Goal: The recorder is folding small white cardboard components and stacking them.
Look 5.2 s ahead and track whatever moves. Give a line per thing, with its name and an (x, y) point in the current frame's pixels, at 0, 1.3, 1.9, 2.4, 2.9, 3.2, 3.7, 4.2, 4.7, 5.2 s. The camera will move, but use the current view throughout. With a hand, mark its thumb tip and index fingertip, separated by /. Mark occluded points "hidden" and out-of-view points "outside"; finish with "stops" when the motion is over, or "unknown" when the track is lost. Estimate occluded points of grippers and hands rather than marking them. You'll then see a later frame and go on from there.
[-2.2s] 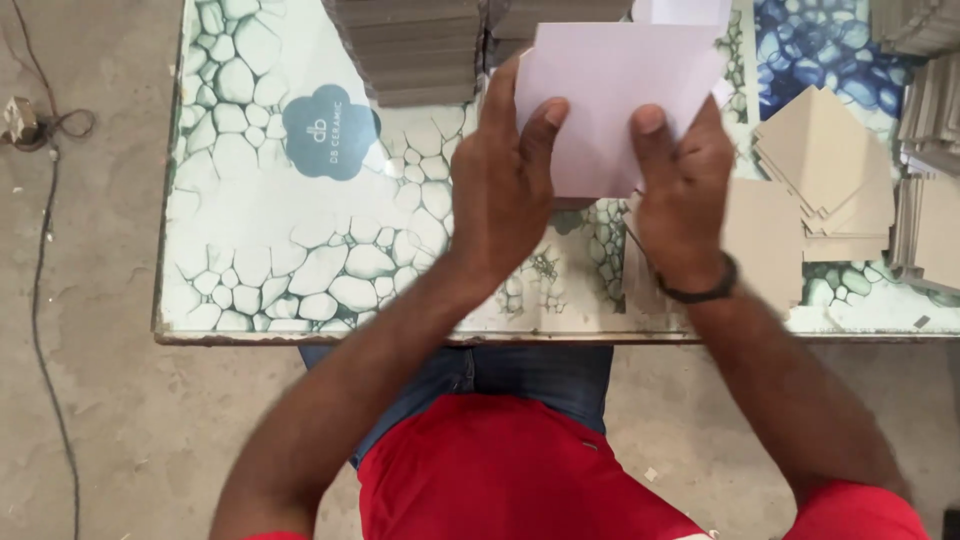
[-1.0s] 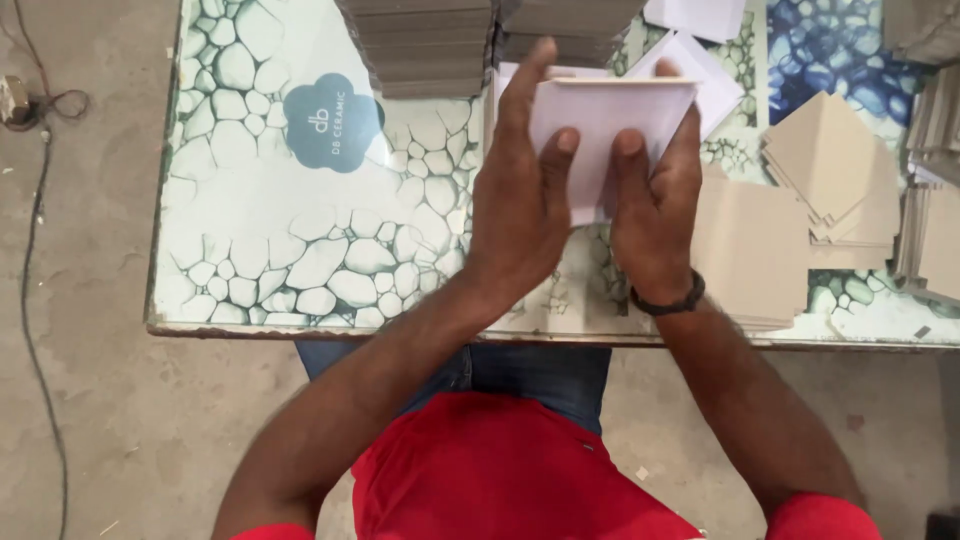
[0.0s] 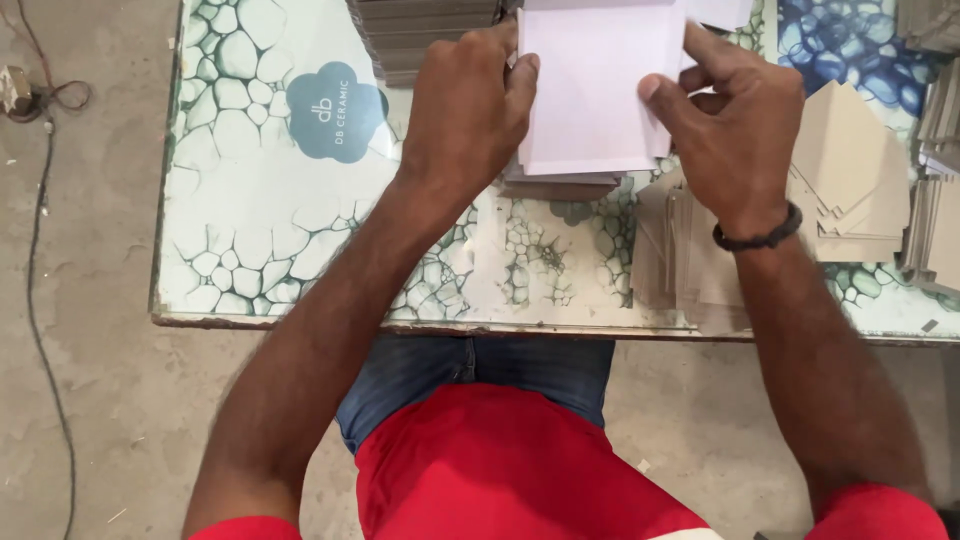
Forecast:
white cardboard box blank: (597, 84) (560, 108) (560, 108) hidden hidden hidden hidden hidden hidden hidden
white cardboard box blank: (727, 258) (745, 239) (733, 221) (597, 95) (600, 90) (612, 86) (619, 132) (626, 59) (599, 83) (583, 107)
left hand: (531, 56)/(529, 31) (532, 112)/(529, 92) (641, 255)/(677, 162) (549, 59)/(541, 23) (556, 58)/(573, 33) (518, 61)/(553, 37) (594, 105)/(597, 96) (551, 56)/outside (557, 77)/(545, 25) (533, 95)/(510, 55)
right hand: (647, 78)/(671, 27) (733, 311)/(725, 162) (734, 306)/(714, 170) (646, 74)/(621, 53) (677, 70)/(625, 66) (680, 73)/(684, 30) (671, 67)/(697, 30) (718, 80)/(675, 7) (661, 80)/(656, 34) (630, 111)/(649, 74)

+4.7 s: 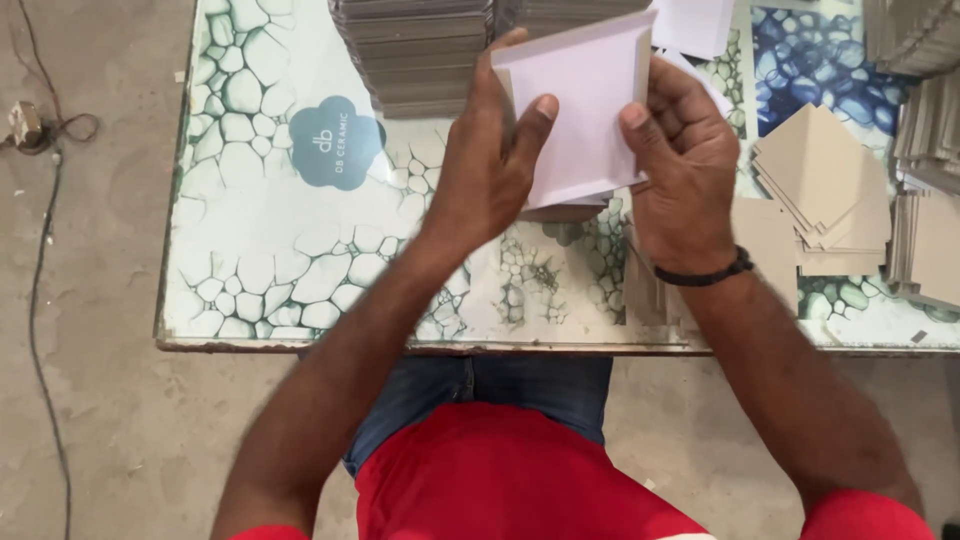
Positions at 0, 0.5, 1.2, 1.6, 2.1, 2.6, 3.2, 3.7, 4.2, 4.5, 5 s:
white cardboard box blank: (579, 111) (571, 131) (580, 131) (580, 131) (580, 131) (580, 131) hidden hidden hidden hidden hidden
white cardboard box blank: (750, 252) (750, 252) (750, 252) (732, 258) (736, 242) (750, 221) (648, 110) (588, 112) (600, 130) (609, 106) (590, 98)
left hand: (547, 103)/(535, 55) (526, 119)/(503, 83) (548, 171)/(541, 135) (552, 168)/(542, 139) (560, 174)/(556, 140) (611, 230)/(622, 167) (579, 109)/(565, 35) (543, 87)/(553, 60) (555, 122)/(563, 95) (532, 114)/(514, 36) (537, 86)/(526, 67)
right hand: (643, 105)/(637, 64) (618, 134)/(634, 99) (697, 280)/(676, 162) (722, 337)/(688, 200) (726, 310)/(704, 178) (734, 293)/(724, 159) (669, 124)/(654, 81) (640, 112)/(609, 86) (634, 124)/(629, 82) (687, 96)/(651, 42) (640, 95)/(660, 37)

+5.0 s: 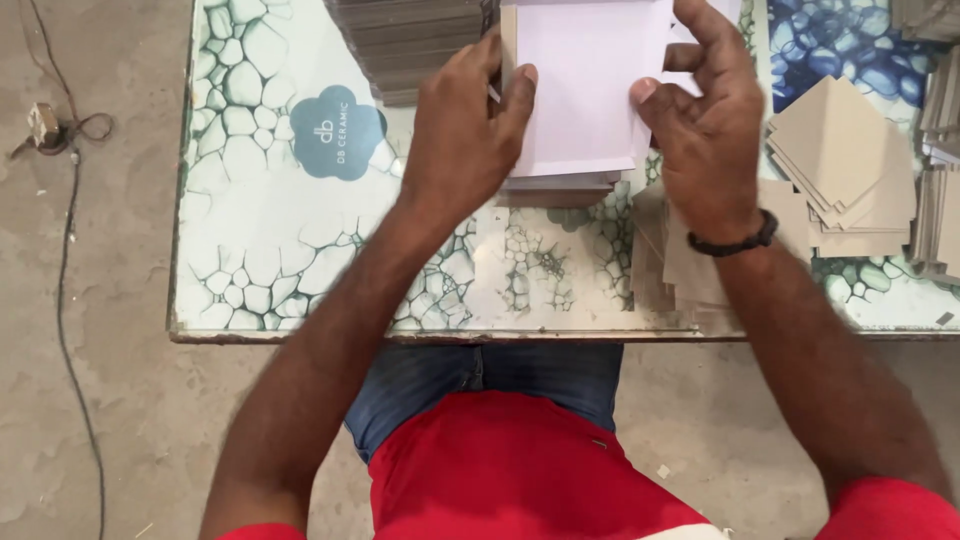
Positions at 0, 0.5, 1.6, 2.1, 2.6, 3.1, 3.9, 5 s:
white cardboard box blank: (582, 84) (554, 121) (555, 126) hidden hidden hidden hidden hidden
white cardboard box blank: (742, 255) (742, 255) (719, 233) (623, 138) (589, 107) (586, 158) (607, 91) (550, 125)
left hand: (534, 73)/(523, 54) (502, 113)/(492, 99) (573, 185)/(565, 130) (578, 134)/(581, 125) (523, 90)/(540, 48) (537, 126)/(559, 76) (554, 85)/(550, 19) (512, 125)/(498, 97)
right hand: (639, 79)/(660, 17) (606, 120)/(625, 77) (689, 311)/(688, 154) (665, 182)/(620, 133) (675, 87)/(611, 70) (638, 97)/(641, 76) (655, 95)/(641, 59) (669, 205)/(668, 116)

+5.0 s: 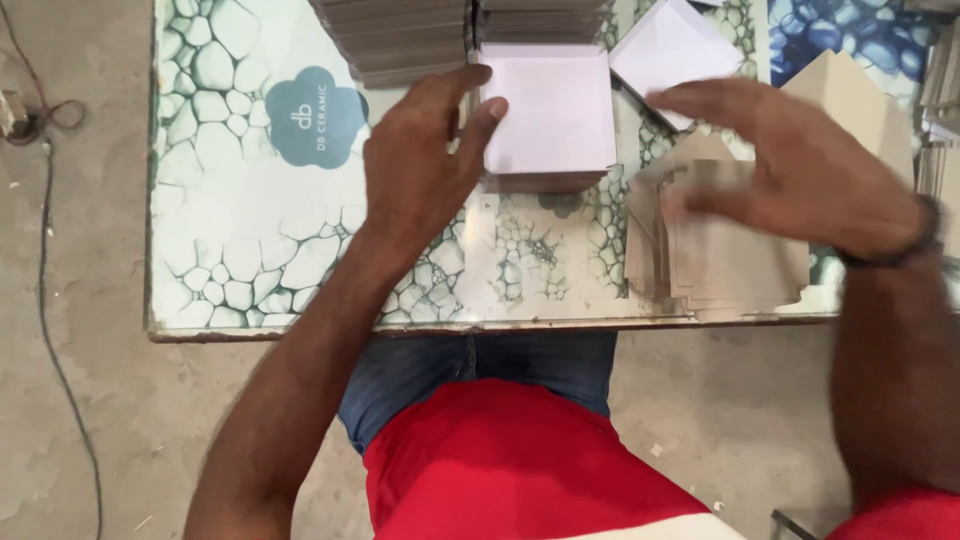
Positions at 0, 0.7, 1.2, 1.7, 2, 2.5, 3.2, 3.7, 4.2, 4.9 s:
white cardboard box blank: (735, 247) (742, 226) (708, 223) (650, 130) (651, 102) (607, 97) (588, 81) (568, 75) (562, 97) (543, 108)
left hand: (503, 107)/(487, 78) (551, 147)/(539, 79) (639, 242)/(699, 175) (591, 124)/(588, 108) (606, 119)/(585, 52) (552, 79)/(564, 46) (530, 73)/(488, 3) (498, 60)/(531, 9) (509, 82)/(491, 19) (524, 137)/(511, 86)
right hand: (667, 190)/(666, 95) (730, 303)/(704, 142) (695, 292)/(670, 149) (732, 176)/(657, 106) (668, 111)/(693, 56) (668, 104)/(647, 53) (629, 84)/(641, 16) (658, 61)/(615, 63) (617, 85)/(632, 40) (620, 135)/(632, 72)

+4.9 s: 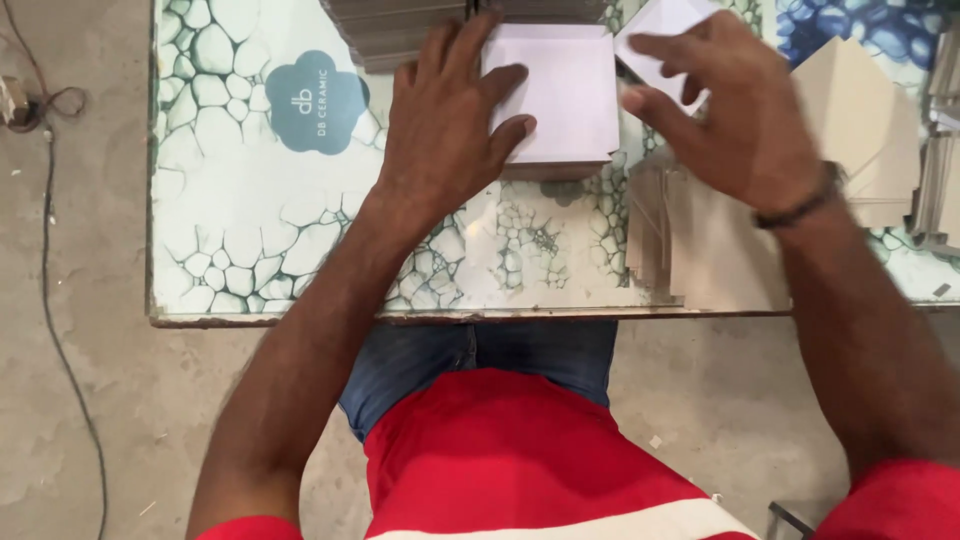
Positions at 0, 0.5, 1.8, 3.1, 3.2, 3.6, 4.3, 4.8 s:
white cardboard box blank: (727, 240) (721, 230) (720, 205) (605, 110) (600, 139) (622, 84) (610, 74) (552, 97)
left hand: (527, 126)/(514, 75) (538, 123)/(528, 83) (662, 231)/(711, 145) (517, 68)/(548, 44) (571, 121)/(585, 77) (525, 82)/outside (552, 61)/(512, 20) (490, 85)/(474, 29)
right hand: (625, 124)/(637, 60) (722, 310)/(690, 165) (761, 239)/(686, 157) (667, 61)/(680, 22) (647, 75)/(668, 37) (722, 78)/outside (655, 35)/outside (607, 86)/(628, 42)

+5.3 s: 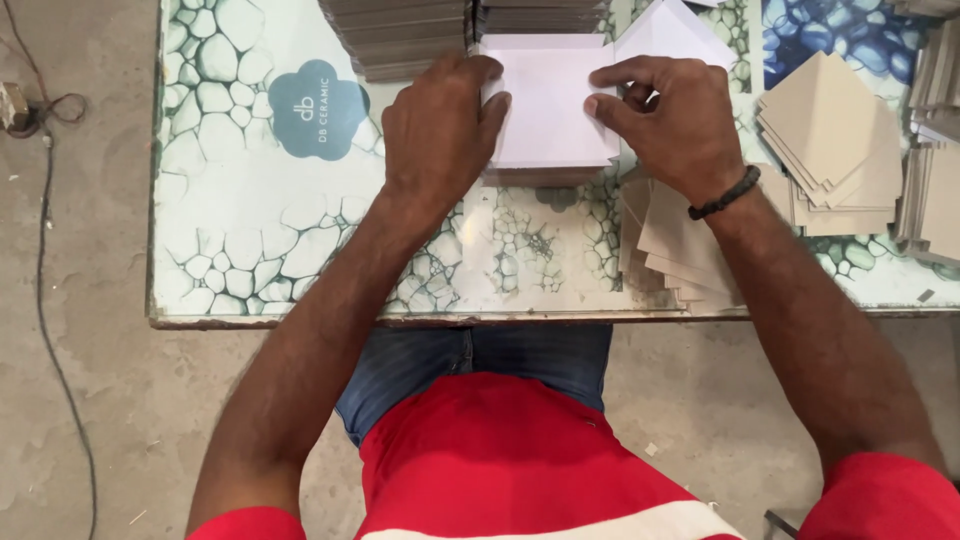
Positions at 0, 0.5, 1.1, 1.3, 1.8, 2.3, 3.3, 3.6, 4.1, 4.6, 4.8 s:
white cardboard box blank: (705, 228) (705, 228) (690, 261) (616, 130) (586, 67) (595, 74) (588, 71) (575, 88) (550, 107) stops
left hand: (505, 106)/(492, 74) (561, 164)/(552, 112) (642, 254)/(680, 162) (579, 141)/(573, 113) (483, 50)/(532, 13) (517, 72)/(518, 23) (537, 52)/(546, 38) (514, 62)/outside (495, 86)/(482, 30) (514, 106)/(496, 78) (533, 117)/(521, 91)
right hand: (593, 104)/(602, 79) (656, 194)/(651, 85) (699, 297)/(628, 169) (815, 188)/(627, 135) (720, 15)/outside (663, 44)/outside (660, 43)/(628, 31) (631, 46)/(634, 7) (600, 83)/(613, 27) (691, 278)/(674, 142) (699, 309)/(674, 161)

